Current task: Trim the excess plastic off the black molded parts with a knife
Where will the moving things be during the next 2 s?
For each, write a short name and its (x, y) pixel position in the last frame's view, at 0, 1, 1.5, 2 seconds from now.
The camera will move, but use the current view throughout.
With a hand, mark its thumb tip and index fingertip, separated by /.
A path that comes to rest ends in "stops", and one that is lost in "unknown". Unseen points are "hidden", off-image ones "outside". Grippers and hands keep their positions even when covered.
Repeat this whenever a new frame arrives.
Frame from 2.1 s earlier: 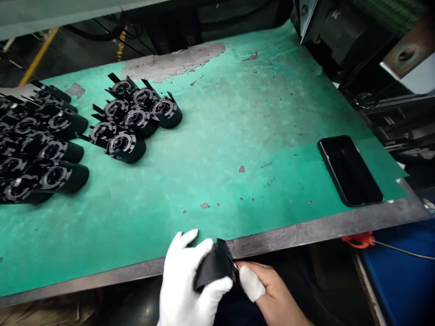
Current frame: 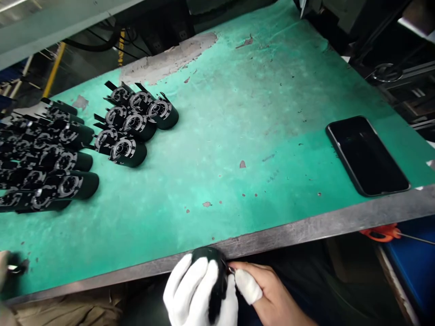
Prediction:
black round molded plastic part: (213, 272) (213, 266) (211, 263) hidden
small trimming knife: (231, 270) (228, 260) stops
left hand: (217, 274)/(214, 268) (220, 268)/(219, 273) (220, 265)/(218, 270) unknown
right hand: (237, 277)/(222, 271) (234, 265)/(232, 284) (238, 267)/(233, 293) (235, 267)/(229, 280)

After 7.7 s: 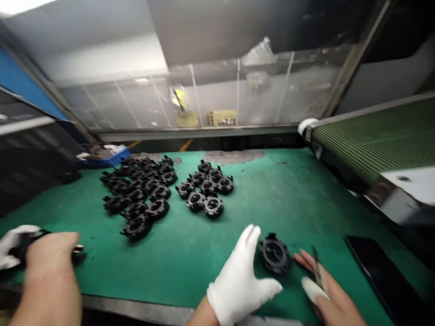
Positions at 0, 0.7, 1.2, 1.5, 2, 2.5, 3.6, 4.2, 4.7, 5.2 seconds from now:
black round molded plastic part: (274, 254) (261, 290) (252, 280) (248, 274) (241, 266) (240, 265) (212, 271) (229, 281) stops
small trimming knife: (319, 269) (291, 324) (315, 269) (307, 274) (265, 275) (283, 241) (265, 241) (248, 285) stops
left hand: (273, 289)/(257, 232) (269, 305)/(260, 258) unknown
right hand: (303, 282)/(292, 257) outside/(292, 312) (341, 301)/(326, 282) (337, 325)/(317, 291) (287, 292)/(269, 274) (302, 256)/(287, 244) (282, 264)/(268, 246) (270, 300)/(252, 285) (271, 306)/(254, 285) (273, 303)/(254, 282)

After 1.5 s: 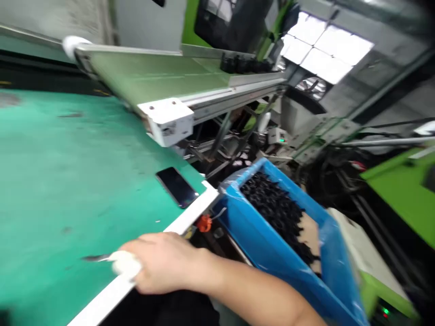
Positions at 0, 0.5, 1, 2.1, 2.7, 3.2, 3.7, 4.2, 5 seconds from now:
small trimming knife: (107, 258) outside (83, 240) (41, 269) outside outside outside outside outside
right hand: (139, 276)/(126, 261) (70, 315)/(35, 322) (110, 238)/(94, 237) (76, 275)/(53, 269) outside outside outside outside outside

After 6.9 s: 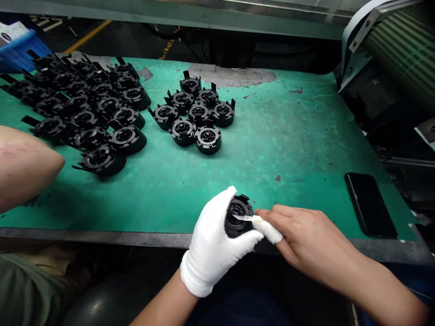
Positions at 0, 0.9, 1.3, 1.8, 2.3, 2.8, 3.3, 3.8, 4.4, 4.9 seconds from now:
black round molded plastic part: (238, 216) (238, 216) (239, 217) (238, 217) (238, 216) (239, 216) (240, 216) (239, 218) (246, 215) (247, 213)
small trimming knife: (249, 218) (250, 220) (252, 217) (263, 220) (273, 208) (255, 204) (263, 218) (260, 222) (263, 211) (270, 219)
left hand: (257, 231)/(233, 191) (259, 232)/(232, 190) (259, 236)/(234, 191) (258, 237)/(237, 200) (256, 231)/(226, 189) (254, 229)/(231, 192) (255, 229)/(233, 192) (256, 230)/(230, 193) (260, 235)/(232, 188) (263, 234)/(242, 192)
right hand: (277, 230)/(256, 218) (271, 239)/(262, 243) (274, 235)/(264, 239) (284, 234)/(277, 243) (295, 221)/(272, 207) (278, 208)/(258, 202) (291, 236)/(263, 222) (279, 244)/(256, 227) (289, 226)/(267, 210) (292, 240)/(268, 222)

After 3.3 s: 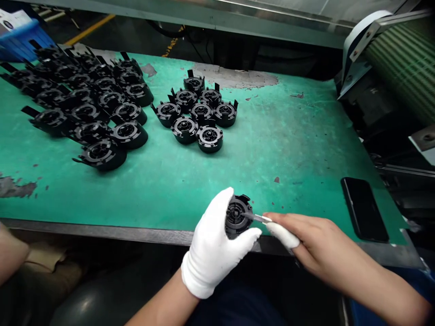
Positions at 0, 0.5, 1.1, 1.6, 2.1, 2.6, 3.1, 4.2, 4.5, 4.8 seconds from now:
small trimming knife: (260, 218) (258, 222) (261, 212) (267, 220) (258, 222) (267, 208) (264, 214) (260, 228) (257, 216) (258, 215)
left hand: (252, 229)/(232, 192) (253, 230)/(229, 193) (257, 235)/(231, 188) (260, 234)/(240, 192) (256, 225)/(234, 198) (254, 250)/(228, 206) (257, 230)/(237, 191) (260, 231)/(239, 195) (258, 230)/(242, 196) (259, 229)/(247, 198)
right hand: (286, 237)/(260, 223) (275, 244)/(253, 227) (285, 227)/(264, 211) (287, 240)/(265, 223) (271, 247)/(253, 233) (283, 218)/(266, 209) (285, 225)/(266, 218) (278, 246)/(261, 234) (277, 228)/(263, 216) (279, 229)/(266, 213)

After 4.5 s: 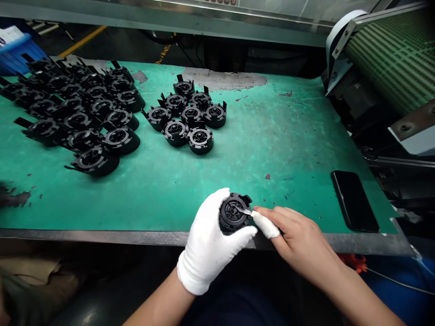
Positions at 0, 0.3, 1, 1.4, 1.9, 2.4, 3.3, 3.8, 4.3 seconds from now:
black round molded plastic part: (235, 213) (235, 213) (235, 212) (236, 211) (238, 212) (235, 214) (229, 211) (233, 223) (234, 221)
small trimming knife: (248, 213) (250, 211) (250, 205) (251, 225) (255, 223) (263, 214) (251, 216) (253, 231) (248, 234)
left hand: (248, 226)/(231, 194) (249, 225)/(236, 196) (251, 224)/(235, 196) (255, 224)/(235, 202) (255, 222)/(234, 201) (252, 230)/(236, 197) (235, 233)/(236, 193) (254, 241)/(233, 203) (253, 240)/(231, 201)
right hand: (267, 223)/(254, 212) (270, 224)/(258, 210) (270, 216)/(257, 204) (277, 238)/(263, 223) (276, 236)/(265, 221) (279, 227)/(266, 219) (274, 219)/(256, 211) (279, 244)/(257, 229) (275, 252)/(248, 233)

